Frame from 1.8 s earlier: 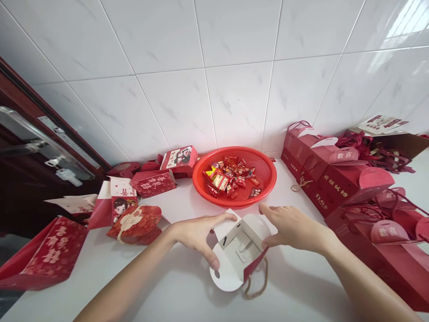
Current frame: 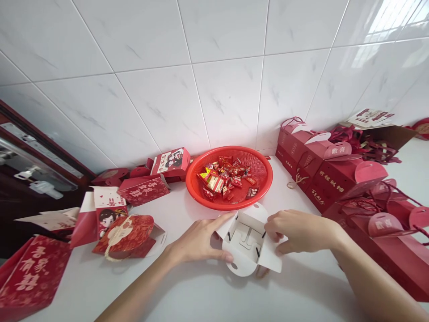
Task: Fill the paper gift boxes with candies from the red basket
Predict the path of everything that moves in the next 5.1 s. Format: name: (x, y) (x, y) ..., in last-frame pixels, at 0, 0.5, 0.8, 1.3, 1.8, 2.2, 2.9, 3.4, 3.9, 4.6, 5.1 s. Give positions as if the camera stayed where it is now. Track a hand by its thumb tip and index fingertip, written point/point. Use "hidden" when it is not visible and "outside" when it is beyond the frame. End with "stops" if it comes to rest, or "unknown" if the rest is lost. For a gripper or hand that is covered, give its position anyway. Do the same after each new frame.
left hand: (234, 264)/(235, 211) (214, 225)/(218, 202) (217, 199)/(211, 198) (229, 186)/(228, 174) (228, 183)/(230, 180) (235, 182)/(229, 182) (235, 189)/(232, 184) (226, 175)/(230, 174) (232, 175)/(233, 169) (228, 183)/(231, 178) (223, 173)/(226, 172)
right hand: (276, 251)/(277, 247) (268, 236)/(281, 237) (249, 183)/(254, 187) (242, 161)/(244, 164) (244, 161)/(244, 163) stops

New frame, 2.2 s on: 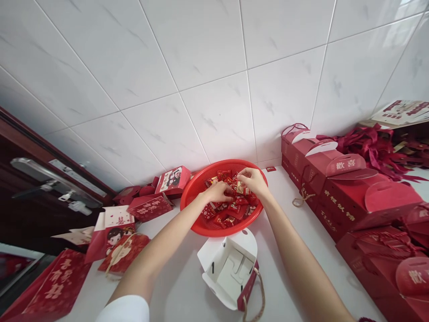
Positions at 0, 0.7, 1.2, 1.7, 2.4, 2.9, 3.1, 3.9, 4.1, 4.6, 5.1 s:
left hand: (233, 200)/(227, 200) (233, 208)/(230, 201) (224, 192)/(228, 191) (230, 192)/(231, 185) (227, 200)/(232, 194) (222, 189)/(226, 188) (225, 194)/(232, 186) (224, 194)/(231, 191) (226, 183)/(231, 174) (233, 184)/(234, 173) unknown
right hand: (238, 177)/(239, 179) (239, 176)/(239, 178) (238, 176)/(238, 178) (237, 177)/(238, 178) (238, 177)/(239, 178) (237, 177)/(238, 179) (238, 178)/(239, 179) (237, 177)/(238, 178) (237, 177)/(238, 178) (232, 183)/(238, 180) (236, 184)/(236, 184)

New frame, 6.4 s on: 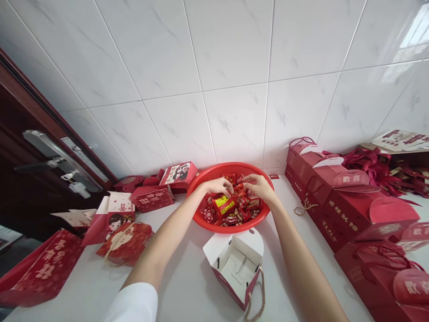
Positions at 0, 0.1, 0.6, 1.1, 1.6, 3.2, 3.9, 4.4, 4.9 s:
handful of wrapped candies: (243, 185) (243, 186) (243, 186) (243, 186) (244, 185) (247, 186) (254, 182) stops
left hand: (229, 199)/(232, 196) (229, 192)/(233, 188) (229, 196)/(233, 192) (221, 183)/(221, 184) (222, 205)/(227, 197) unknown
right hand: (244, 184)/(242, 182) (244, 184)/(242, 183) (244, 184)/(242, 183) (244, 184)/(242, 183) (243, 185)/(242, 183) (245, 177)/(249, 176) (250, 170)/(252, 173) (253, 175)/(254, 173) (251, 176)/(253, 171)

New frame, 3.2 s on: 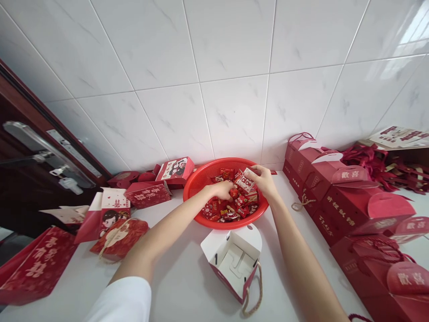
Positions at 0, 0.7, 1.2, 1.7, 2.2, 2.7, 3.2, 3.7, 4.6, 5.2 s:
handful of wrapped candies: (245, 182) (252, 178) stops
right hand: (243, 173)/(247, 172) (248, 166)/(250, 168) (251, 170)/(252, 168) (249, 172)/(251, 167) stops

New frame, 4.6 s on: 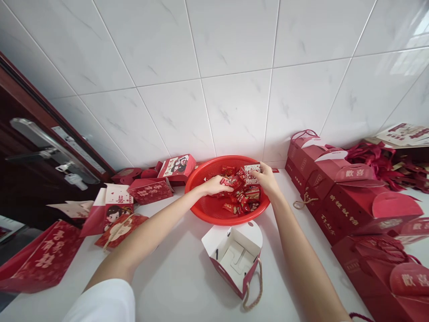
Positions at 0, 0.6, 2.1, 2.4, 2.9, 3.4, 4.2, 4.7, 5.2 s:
left hand: (234, 191)/(228, 190) (235, 187)/(227, 187) (239, 179)/(239, 176) (241, 179)/(237, 178) (240, 180)/(232, 186) (225, 189)/(228, 190) (232, 204)/(236, 194) (228, 193)/(225, 192) (235, 186)/(224, 185)
right hand: (249, 171)/(248, 166) (252, 172)/(252, 167) (245, 174)/(245, 171) (241, 180)/(244, 174) (239, 182)/(242, 177) (243, 176)/(244, 174) (245, 174)/(244, 171) unknown

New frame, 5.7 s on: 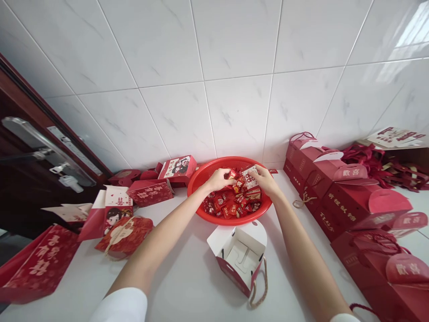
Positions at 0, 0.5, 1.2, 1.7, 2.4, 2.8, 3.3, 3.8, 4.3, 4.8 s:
handful of wrapped candies: (250, 176) (252, 175) (254, 176) (259, 175) (262, 173) (263, 171) (265, 170) (262, 169) (258, 171) (257, 172)
left hand: (238, 181)/(234, 180) (233, 188)/(237, 185) (233, 194)/(234, 190) (245, 216)/(257, 206) (248, 190)/(251, 189) (253, 193)/(255, 189) (247, 173)/(244, 175) (247, 164)/(246, 161) (250, 169)/(249, 166) (247, 168)/(247, 162)
right hand: (247, 170)/(246, 172) (249, 176)/(247, 171) (250, 178)/(249, 174) (255, 176)/(253, 171) (259, 170)/(260, 169) (258, 167)/(260, 168) (261, 167)/(262, 167) (253, 168)/(259, 165) (250, 174)/(256, 167) (250, 173)/(254, 167)

